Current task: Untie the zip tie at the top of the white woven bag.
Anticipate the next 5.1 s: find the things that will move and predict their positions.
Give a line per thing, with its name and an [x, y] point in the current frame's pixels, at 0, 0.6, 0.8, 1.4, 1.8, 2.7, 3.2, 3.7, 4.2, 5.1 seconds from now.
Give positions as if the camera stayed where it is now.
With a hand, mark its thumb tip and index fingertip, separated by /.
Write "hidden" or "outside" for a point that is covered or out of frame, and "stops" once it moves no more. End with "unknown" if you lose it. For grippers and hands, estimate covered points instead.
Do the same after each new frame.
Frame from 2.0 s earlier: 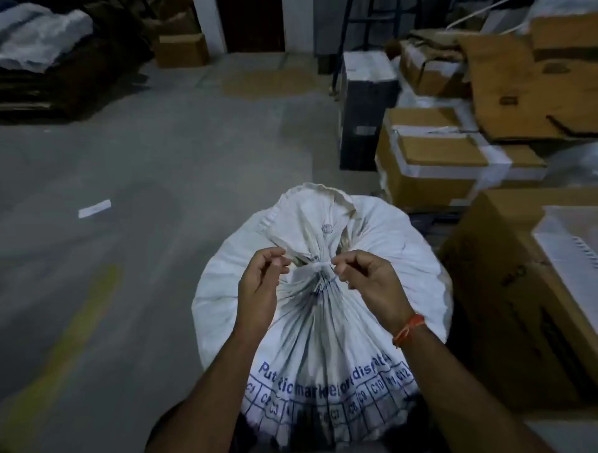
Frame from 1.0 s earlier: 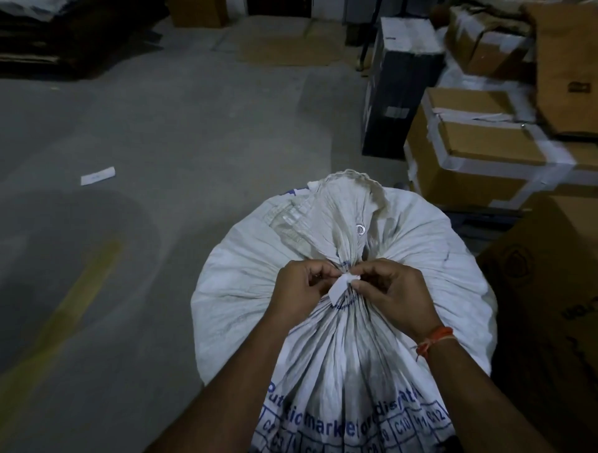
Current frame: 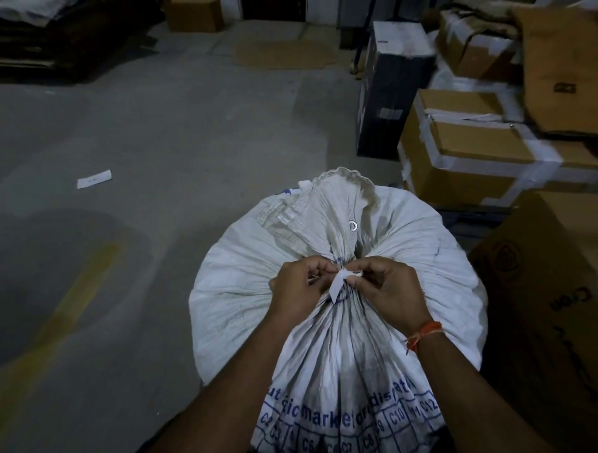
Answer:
white zip tie: [343, 275] [341, 275] [341, 275] [342, 275] [343, 275] [345, 278] [346, 278] [347, 280] [349, 279] [425, 291]
right hand: [351, 279]/[349, 270] [350, 279]/[348, 269] [347, 279]/[346, 269] [350, 280]/[355, 278] [370, 283]/[383, 291] [358, 283]/[361, 284] [356, 284]/[359, 288] [355, 289]/[358, 290] [361, 288]/[359, 278] [427, 287]/[427, 291]

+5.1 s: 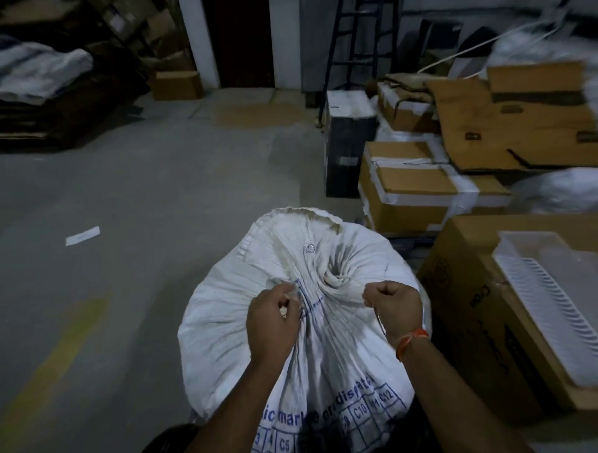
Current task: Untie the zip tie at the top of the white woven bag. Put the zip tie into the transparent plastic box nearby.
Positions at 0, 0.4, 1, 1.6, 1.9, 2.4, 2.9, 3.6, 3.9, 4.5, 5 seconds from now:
white zip tie: [364, 297] [435, 278] [525, 230] [592, 257] [580, 282] [590, 301] hidden hidden hidden hidden hidden
white woven bag: [305, 329] [356, 281] stops
transparent lidded plastic box: [556, 299] [556, 299] [556, 299] [556, 299] [556, 299] [559, 312] [568, 305] [541, 299] [524, 298] [512, 299] [502, 301]
left hand: [292, 297]/[294, 288] [366, 280]/[383, 272] [487, 267]/[492, 260] [571, 277]/[558, 275] [565, 297]/[552, 288] outside/[589, 271] outside [569, 267]/[557, 246] [552, 267]/[537, 246] [551, 271]/[536, 253] [538, 260]/[524, 241]
right hand: [366, 294]/[364, 297] [438, 287]/[439, 293] [582, 284]/[571, 287] outside outside outside outside outside outside outside [597, 282]/[587, 264]

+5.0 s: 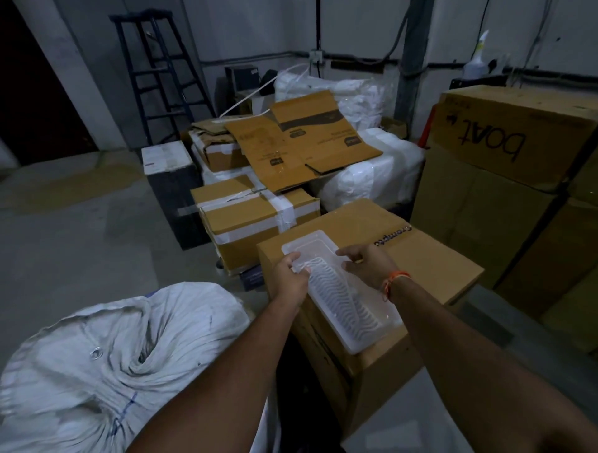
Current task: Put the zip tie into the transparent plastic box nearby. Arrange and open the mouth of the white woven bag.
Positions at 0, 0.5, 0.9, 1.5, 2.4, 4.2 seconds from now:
white woven bag: [129, 370] [129, 370] [129, 370] [129, 370] [102, 431] outside
transparent lidded plastic box: [338, 289] [339, 286] [336, 281] [357, 264] stops
left hand: [307, 264]/[297, 250] [319, 291]/[310, 277] [342, 311]/[328, 290] [143, 387]/[135, 372] [27, 423]/[13, 402] outside/[14, 444]
right hand: [344, 264]/[338, 252] [367, 290]/[361, 280] [374, 307]/[368, 296] [195, 379]/[187, 369] [85, 374]/[73, 366] [130, 354]/[131, 341]

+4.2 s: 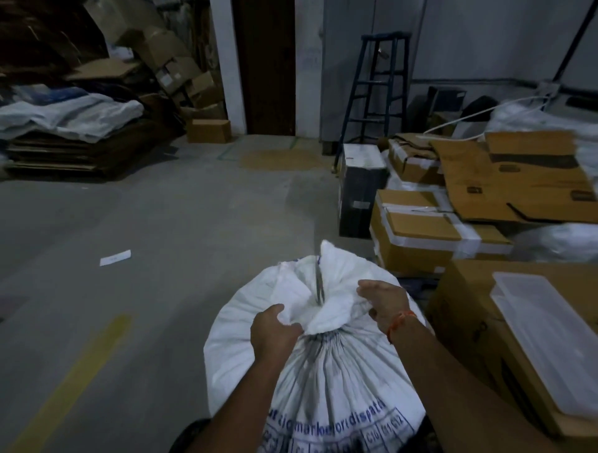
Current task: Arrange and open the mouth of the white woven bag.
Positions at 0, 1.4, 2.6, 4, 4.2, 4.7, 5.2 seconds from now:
white woven bag: [320, 347] [321, 363] [321, 364] [329, 362] [328, 357] [325, 352] [324, 348]
left hand: [299, 326]/[281, 306] [269, 318]/[271, 309] [276, 448]/[298, 382] [293, 285]/[290, 275] [289, 298]/[289, 287] [258, 300]/[259, 294] [272, 284]/[275, 274]
right hand: [358, 292]/[357, 284] [398, 331]/[399, 331] outside/[334, 397] [396, 297]/[394, 294] [393, 298]/[385, 290] [368, 276]/[360, 274] [371, 281]/[368, 270]

